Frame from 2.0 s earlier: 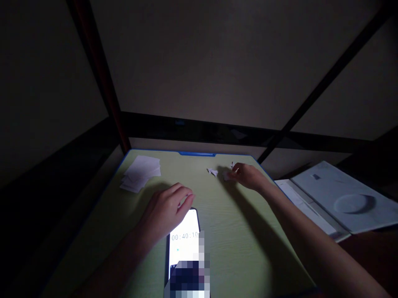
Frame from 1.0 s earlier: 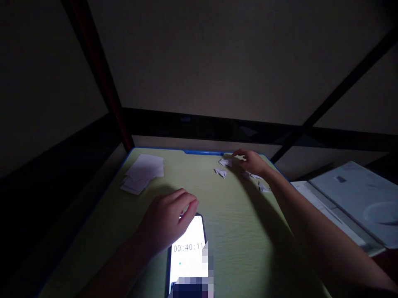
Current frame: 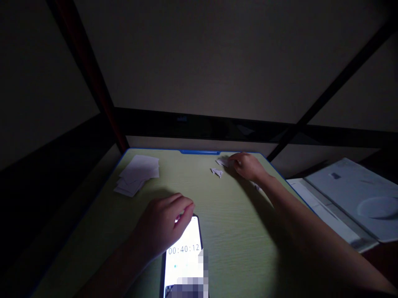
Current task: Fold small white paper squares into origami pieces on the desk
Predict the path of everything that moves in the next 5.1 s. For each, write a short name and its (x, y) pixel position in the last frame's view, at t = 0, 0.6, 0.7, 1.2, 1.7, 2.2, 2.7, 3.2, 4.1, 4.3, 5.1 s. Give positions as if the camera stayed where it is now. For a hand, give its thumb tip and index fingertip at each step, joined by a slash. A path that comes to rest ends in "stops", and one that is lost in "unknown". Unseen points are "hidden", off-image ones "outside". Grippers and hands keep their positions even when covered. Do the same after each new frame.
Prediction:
white partly folded origami piece: (223, 161) (221, 160) (220, 159) (225, 162) (225, 162) (225, 162) (225, 162) (223, 162) (202, 202) (203, 205) (204, 214)
left hand: (191, 208)/(189, 218) (189, 207)/(188, 215) (190, 207)/(186, 217) (189, 207)/(185, 218) (189, 207)/(186, 218) (190, 207)/(186, 218) (190, 208)/(187, 218) (189, 208)/(185, 219) (197, 205)/(202, 209) (197, 208)/(200, 214) (199, 206)/(203, 204)
right hand: (236, 163)/(228, 161) (222, 164)/(221, 158) (224, 164)/(221, 158) (231, 165)/(224, 158) (220, 177)/(216, 171) (224, 177)/(222, 166) (225, 176)/(227, 170) (229, 167)/(223, 161) (201, 217)/(206, 190) (203, 218)/(205, 195) (211, 217)/(203, 211)

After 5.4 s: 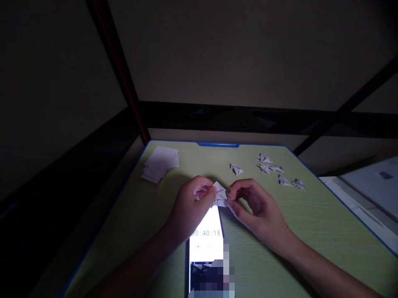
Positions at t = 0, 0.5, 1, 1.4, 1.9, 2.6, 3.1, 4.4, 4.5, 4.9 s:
left hand: (216, 189)/(217, 192) (222, 195)/(224, 193) (223, 200)/(225, 204) (225, 203)/(229, 194) (221, 207)/(228, 191) (223, 205)/(230, 193) (224, 199)/(224, 189) (221, 200)/(223, 185) (221, 200)/(224, 187) (224, 199)/(223, 189)
right hand: (229, 203)/(232, 196) (230, 205)/(225, 204) (230, 200)/(228, 202) (233, 202)/(231, 204) (230, 209)/(227, 208) (230, 213)/(226, 210) (235, 205)/(230, 199) (231, 194)/(230, 200) stops

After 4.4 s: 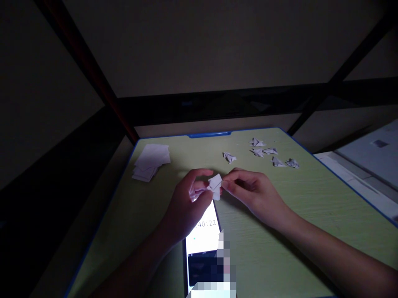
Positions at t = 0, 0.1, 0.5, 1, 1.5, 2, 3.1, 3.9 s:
white partly folded origami piece: (215, 186) (214, 186) (214, 185) (218, 186) (221, 184) (220, 185) (225, 195) (224, 194)
left hand: (213, 191)/(214, 176) (213, 191)/(214, 178) (216, 190)/(214, 180) (219, 191)/(215, 182) (215, 192)/(209, 189) (214, 190)/(213, 194) (216, 193)/(217, 195) (215, 191)/(217, 192)
right hand: (222, 184)/(222, 191) (223, 183)/(222, 190) (224, 182)/(223, 192) (220, 187)/(221, 192) (222, 185)/(227, 189) (222, 187)/(224, 185) (222, 190)/(222, 195) (220, 194)/(219, 191)

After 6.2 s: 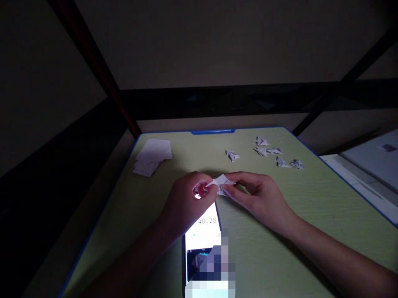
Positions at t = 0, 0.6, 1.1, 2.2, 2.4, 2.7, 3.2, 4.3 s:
left hand: (212, 188)/(213, 189) (218, 189)/(213, 188) (220, 195)/(220, 187) (215, 183)/(213, 198) (212, 179)/(212, 194) (215, 182)/(213, 196) (214, 187)/(213, 180) (221, 190)/(221, 197)
right hand: (224, 189)/(217, 183) (223, 191)/(213, 184) (225, 188)/(217, 180) (222, 189)/(224, 183) (219, 194)/(224, 190) stops

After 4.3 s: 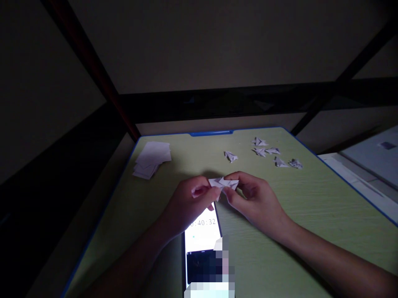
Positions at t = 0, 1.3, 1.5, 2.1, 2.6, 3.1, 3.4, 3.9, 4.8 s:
left hand: (220, 191)/(220, 198) (220, 192)/(220, 202) (215, 188)/(216, 199) (220, 198)/(222, 207) (215, 192)/(218, 198) (214, 188)/(217, 188) (218, 190)/(221, 188) (219, 192)/(222, 187) (224, 192)/(228, 186)

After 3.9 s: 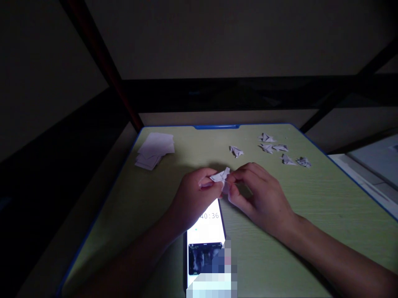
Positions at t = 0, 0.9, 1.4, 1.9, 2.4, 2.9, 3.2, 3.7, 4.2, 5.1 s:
white partly folded origami piece: (221, 177) (223, 178) (219, 175) (220, 175) (225, 175) (226, 178) (230, 183) (226, 175) (224, 176) (226, 183)
left hand: (223, 186)/(226, 182) (229, 187)/(233, 181) (224, 181)/(224, 176) (223, 184)/(221, 173) (224, 179)/(220, 178) (226, 190)/(221, 182) (219, 183)/(222, 180) (216, 178)/(218, 181) (213, 180)/(214, 185) (212, 181)/(213, 184)
right hand: (229, 187)/(228, 187) (229, 186)/(229, 186) (230, 181)/(226, 182) (229, 177)/(230, 178) (223, 186)/(223, 179) (228, 184)/(230, 186) (224, 191)/(232, 191) (223, 184)/(224, 185) (222, 182)/(223, 189) (220, 189)/(223, 193)

